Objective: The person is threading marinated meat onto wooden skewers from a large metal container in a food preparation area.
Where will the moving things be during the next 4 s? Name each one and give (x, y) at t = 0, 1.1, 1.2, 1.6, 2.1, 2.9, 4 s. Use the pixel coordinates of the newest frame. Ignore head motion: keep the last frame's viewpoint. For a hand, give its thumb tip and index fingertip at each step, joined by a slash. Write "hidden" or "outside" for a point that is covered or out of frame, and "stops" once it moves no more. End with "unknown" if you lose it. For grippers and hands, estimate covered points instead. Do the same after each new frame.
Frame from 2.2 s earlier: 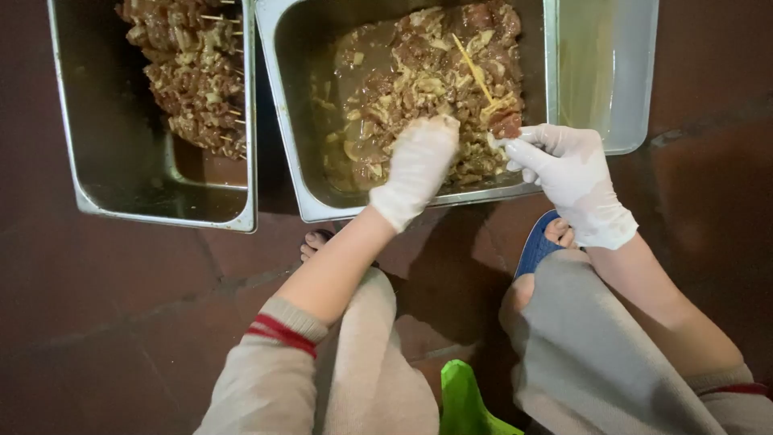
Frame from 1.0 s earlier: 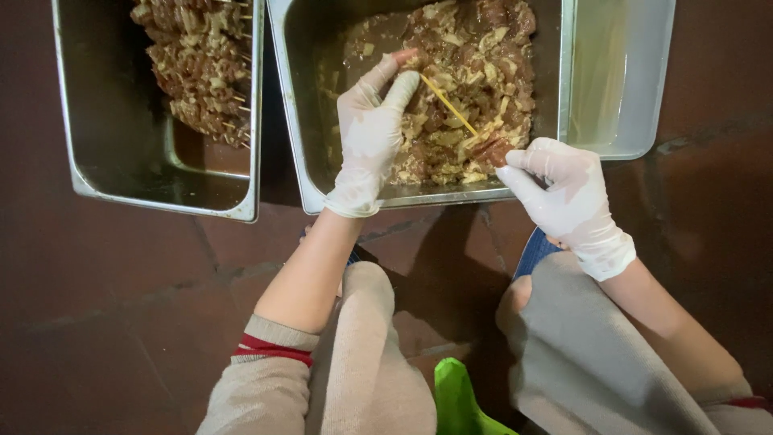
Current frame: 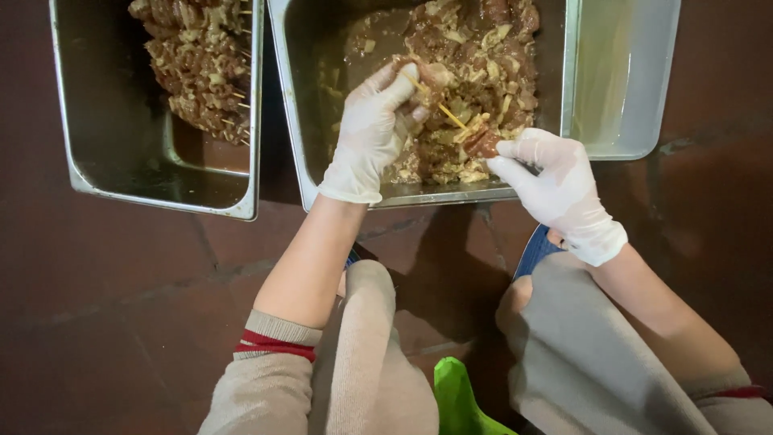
reddish marinated meat piece: (428, 80) (421, 82) (422, 82) (417, 74) (414, 82) (443, 100) (455, 114)
left hand: (415, 69)/(411, 66) (409, 66)/(421, 67) (414, 67)/(428, 69) (399, 75)/(399, 62) (403, 77)/(406, 64) (436, 88)/(449, 94) (449, 103)/(459, 99)
right hand: (492, 158)/(496, 167) (496, 159)/(501, 166) (500, 155)/(511, 171) (494, 158)/(498, 166) (501, 160)/(502, 161) (478, 163)/(509, 187) (464, 170)/(468, 165)

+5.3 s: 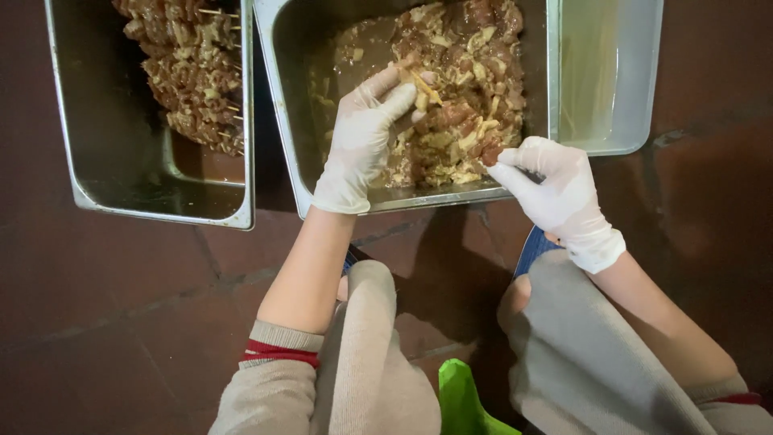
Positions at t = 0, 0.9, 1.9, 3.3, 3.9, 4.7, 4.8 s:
wooden skewer with meat: (466, 128) (460, 122) (459, 131) (450, 133) (449, 126) (437, 141) (438, 141)
reddish marinated meat piece: (455, 116) (450, 111) (448, 122) (439, 122) (442, 109) (429, 133) (430, 133)
pale fatty meat strip: (418, 87) (416, 76) (408, 77) (397, 74) (417, 79) (410, 99) (409, 100)
left hand: (414, 86)/(415, 58) (412, 68)/(379, 37) (411, 90)/(407, 65) (401, 84)/(399, 66) (427, 99)/(419, 75) (399, 97)/(387, 91) (397, 96)/(393, 89)
right hand: (493, 165)/(502, 183) (483, 164)/(491, 180) (491, 164)/(505, 191) (484, 164)/(506, 197) (464, 162)/(469, 176) (461, 176)/(478, 199) (460, 179)/(472, 198)

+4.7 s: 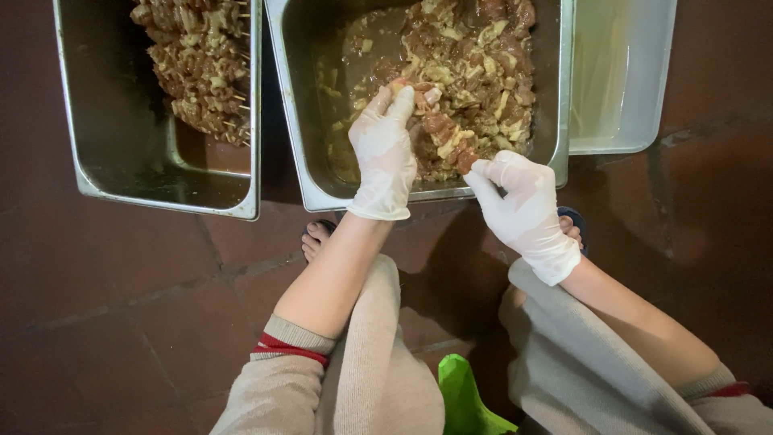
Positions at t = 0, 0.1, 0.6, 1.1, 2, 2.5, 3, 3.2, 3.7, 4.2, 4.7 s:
wooden skewer with meat: (444, 134) (445, 135) (451, 128) (449, 137) (513, 98) (473, 119) (464, 128) (460, 129) (461, 123) (460, 128) (457, 130)
reddish marinated meat piece: (437, 126) (438, 126) (445, 121) (444, 130) (511, 88) (464, 111) (458, 123) (454, 122) (455, 115) (454, 123) (451, 125)
pale fatty meat strip: (418, 92) (418, 93) (411, 88) (406, 91) (494, 66) hidden hidden hidden hidden hidden hidden
pale fatty meat strip: hidden hidden hidden hidden hidden (415, 99) (412, 86) (422, 76) (428, 84) (420, 89) (421, 93)
left hand: (407, 89)/(394, 83) (406, 88)/(401, 81) (422, 92)/(409, 80) (415, 105)/(405, 89) (421, 127)/(415, 119) (403, 94)/(411, 73) (412, 83)/(416, 68) (422, 88)/(417, 64) (396, 76)/(426, 99) (403, 85)/(403, 65) (413, 87)/(409, 73)
right hand: (469, 170)/(485, 194) (467, 173)/(479, 192) (475, 170)/(478, 179) (472, 178)/(473, 177) (525, 146)/(527, 148) (506, 165)/(510, 183) (502, 164)/(509, 187) (489, 168)/(496, 188) (491, 169)/(489, 176) (493, 165)/(503, 186) (493, 163)/(499, 189)

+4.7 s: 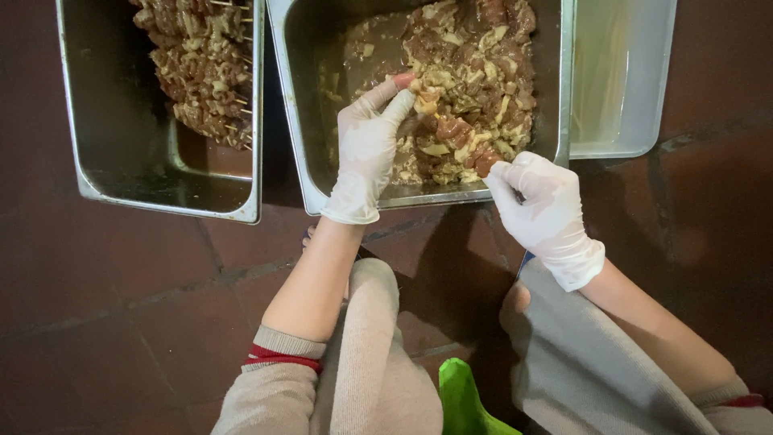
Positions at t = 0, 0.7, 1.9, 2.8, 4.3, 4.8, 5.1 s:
wooden skewer with meat: (459, 134) (452, 131) (451, 131) (447, 126) (448, 113) (446, 114) (434, 133)
reddish marinated meat piece: (453, 129) (448, 125) (445, 126) (440, 120) hidden hidden hidden
pale fatty meat strip: (423, 97) (422, 84) (421, 89) (423, 87) (436, 84) (429, 85) (414, 102)
left hand: (415, 91)/(411, 77) (389, 70)/(411, 61) (400, 68)/(410, 67) (409, 75)/(430, 76) (457, 108)/(448, 73) (472, 114)/(460, 93) (432, 112)/(429, 98)
right hand: (495, 167)/(501, 192) (467, 172)/(477, 192) (477, 170)/(481, 180) (466, 167)/(468, 178) (463, 164)/(467, 184) (460, 165)/(459, 162) (452, 173)/(453, 170)

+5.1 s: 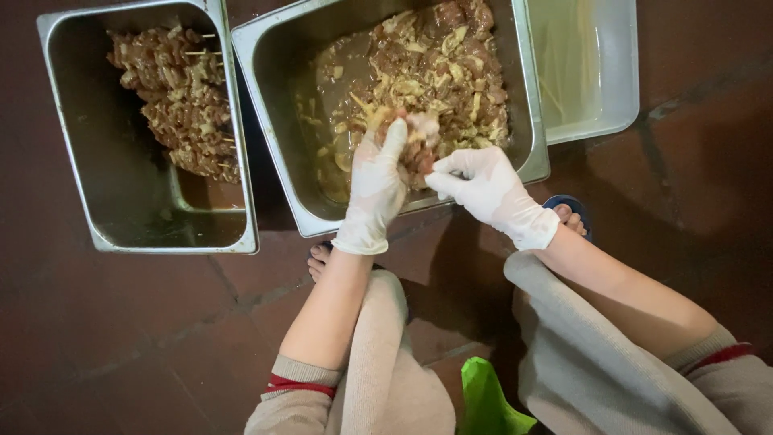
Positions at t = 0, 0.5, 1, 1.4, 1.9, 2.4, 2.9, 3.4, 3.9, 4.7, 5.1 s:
wooden skewer with meat: (405, 143) (459, 103) (460, 103) (476, 89) (464, 98) (459, 104) (470, 97) (504, 71) (490, 75) (431, 117) (426, 123)
reddish marinated meat piece: hidden hidden hidden (469, 78) (458, 92) (455, 99) (466, 89) hidden hidden (427, 111) (420, 117)
pale fatty meat strip: (380, 117) (447, 84) (445, 84) (460, 64) (443, 77) (439, 83) (453, 73) (493, 48) (480, 48) (412, 99) (404, 104)
left hand: (398, 124)/(396, 110) (372, 72)/(375, 62) (386, 70)/(383, 59) (433, 94)/(440, 84) (412, 90)/(416, 75) (359, 62)/(425, 76) (424, 109)/(416, 95) (434, 92)/(433, 73) (357, 82)/(387, 60) (384, 103)/(373, 57) (374, 85)/(365, 60)
right hand: (429, 179)/(430, 176) (483, 154)/(496, 178) (486, 152)/(492, 174) (501, 137)/(499, 148) (491, 142)/(500, 158) (488, 152)/(492, 161) (489, 151)/(493, 162) (519, 135)/(522, 147) (507, 132)/(512, 150) (468, 159)/(473, 173) (461, 162)/(461, 171)

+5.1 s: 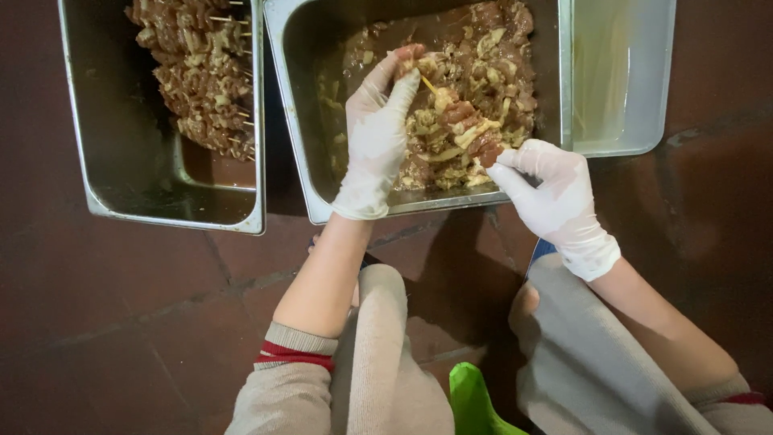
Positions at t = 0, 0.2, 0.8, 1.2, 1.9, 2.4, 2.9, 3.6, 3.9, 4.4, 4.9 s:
wooden skewer with meat: (464, 122) (468, 119) (464, 125) (470, 124) (463, 127) (459, 123) (454, 129) (460, 116) (449, 120) (453, 128) (523, 85)
brown marinated meat slice: (409, 59) (435, 67) (426, 84) (429, 70) (427, 86) (448, 91) (437, 99) (448, 92) (436, 88) (441, 97) (513, 54)
left hand: (418, 75)/(412, 48) (436, 91)/(449, 65) (417, 78)/(419, 71) (433, 82)/(431, 60) (411, 77)/(422, 71) (431, 84)/(455, 82) (453, 108)/(457, 87) (494, 128)/(487, 94) (448, 103)/(452, 78) (440, 85)/(457, 94) (456, 72)/(475, 76)
right hand: (494, 166)/(493, 175) (490, 171)/(501, 198) (500, 169)/(504, 181) (503, 168)/(504, 180) (503, 168)/(508, 186) (489, 177)/(496, 200) (474, 180)/(496, 198) (476, 172)/(477, 173) (466, 175)/(477, 192) (475, 183)/(477, 196) (534, 140)/(537, 158)

